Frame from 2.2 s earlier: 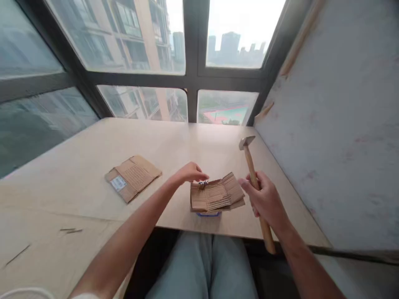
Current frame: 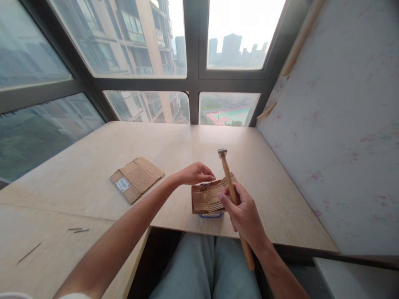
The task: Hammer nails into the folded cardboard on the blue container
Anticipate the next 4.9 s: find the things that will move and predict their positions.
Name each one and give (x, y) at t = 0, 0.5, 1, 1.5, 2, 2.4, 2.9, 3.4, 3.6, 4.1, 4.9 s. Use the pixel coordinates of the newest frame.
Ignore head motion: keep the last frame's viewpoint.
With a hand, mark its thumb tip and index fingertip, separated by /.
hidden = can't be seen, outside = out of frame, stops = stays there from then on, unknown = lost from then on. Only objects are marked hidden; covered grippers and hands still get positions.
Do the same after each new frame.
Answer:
wooden-handled hammer: (234, 198) (250, 195) (249, 198) (248, 198) (247, 199) (248, 201) (248, 201) (248, 202) (250, 205) (236, 211) (238, 209)
thin metal nail: (213, 179) (214, 182) (213, 183) (211, 185) (209, 184) (208, 184) (207, 185) (205, 186) stops
left hand: (215, 180)/(214, 182) (217, 183)/(215, 187) (215, 185)/(213, 188) (213, 186)/(211, 190) (211, 183)/(210, 187) (209, 182)/(208, 186) (207, 186)/(212, 189) (206, 186)/(212, 178) (206, 187)/(209, 174) (206, 189)/(204, 169) (206, 190)/(206, 173)
right hand: (219, 193)/(224, 194) (234, 188)/(241, 191) (233, 190)/(239, 194) (233, 189)/(238, 193) (232, 191)/(237, 194) (233, 191)/(238, 194) (233, 192)/(238, 196) (233, 192)/(238, 196) (235, 196)/(240, 200) (224, 211)/(227, 219) (227, 209)/(229, 214)

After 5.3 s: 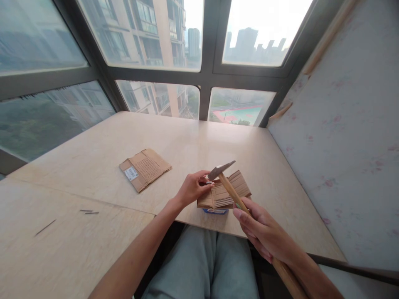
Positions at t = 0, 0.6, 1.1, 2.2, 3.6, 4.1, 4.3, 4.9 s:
wooden-handled hammer: (244, 209) (243, 210) (247, 208) hidden hidden (263, 222) stops
thin metal nail: (86, 210) (86, 210) (86, 210) (67, 225) (201, 185) (224, 178) (224, 180) (221, 183)
left hand: (214, 186)/(215, 175) (214, 187)/(215, 179) (213, 187)/(214, 175) (90, 220)/(92, 209) (201, 176)/(200, 175) (221, 177)/(223, 179) (222, 178)/(223, 183) (219, 183)/(217, 185)

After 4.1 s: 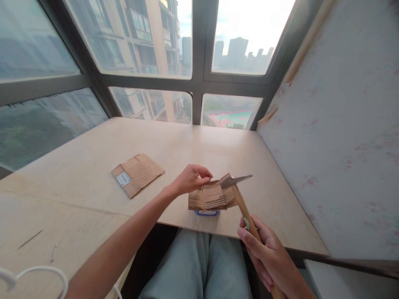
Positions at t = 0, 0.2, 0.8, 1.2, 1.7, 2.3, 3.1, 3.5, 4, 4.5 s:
wooden-handled hammer: (247, 220) (249, 220) (247, 222) (246, 222) (244, 221) (236, 213) stops
thin metal nail: (210, 179) (211, 181) (211, 185) (210, 185) (208, 186) (206, 185) (202, 186) stops
left hand: (210, 179)/(212, 181) (212, 180)/(213, 184) (209, 185)/(208, 187) (208, 185)/(207, 188) (207, 185)/(206, 190) (208, 188)/(210, 189) (207, 189)/(209, 189) stops
right hand: (238, 226)/(238, 235) (239, 225)/(240, 234) (237, 227)/(238, 234) (237, 227)/(238, 234) (235, 227)/(237, 232) (225, 213)/(228, 221) stops

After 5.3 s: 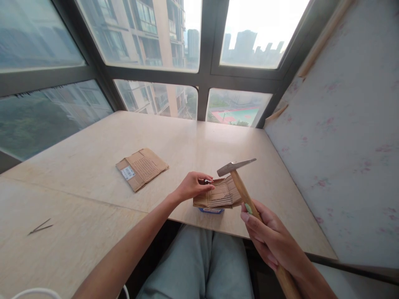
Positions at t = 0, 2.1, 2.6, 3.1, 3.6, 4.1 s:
wooden-handled hammer: (251, 208) hidden (267, 242) (255, 222) stops
thin metal nail: (42, 228) (45, 213) (200, 187) hidden hidden hidden
left hand: (215, 187)/(214, 183) (55, 211)/(51, 215) (198, 173)/(200, 173) unknown

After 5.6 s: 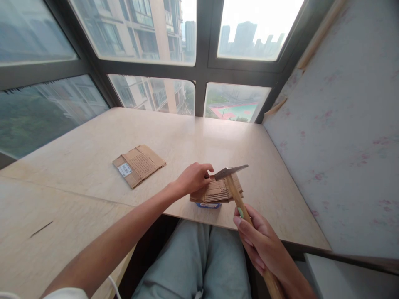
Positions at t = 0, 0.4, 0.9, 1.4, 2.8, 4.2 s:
wooden-handled hammer: (243, 211) (238, 206) (238, 204) (237, 206) (236, 216) (253, 223)
thin metal nail: (41, 229) (41, 229) (41, 229) (41, 229) (41, 229) (110, 183)
left hand: (210, 179)/(214, 175) (209, 180)/(213, 175) (210, 181)/(213, 174) (209, 181)/(213, 173) (139, 199)/(135, 192) (111, 186)/(109, 186)
right hand: (233, 214)/(234, 221) (226, 203)/(230, 211) (227, 204)/(229, 211) (227, 205)/(230, 212) (216, 205)/(225, 211) (243, 216)/(237, 214)

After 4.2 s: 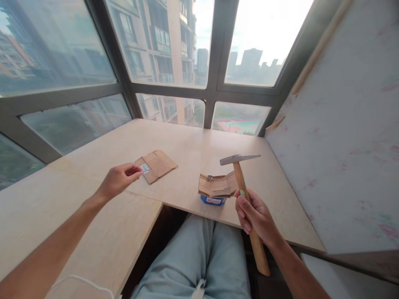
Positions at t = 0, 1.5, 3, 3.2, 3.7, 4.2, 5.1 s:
thin metal nail: (143, 171) hidden hidden hidden (216, 173) stops
left hand: (144, 173)/(141, 174) (221, 170)/(224, 167) (219, 175)/(222, 173) (218, 175)/(222, 173) (217, 176)/(219, 175) (216, 177)/(220, 165) (218, 179)/(217, 170)

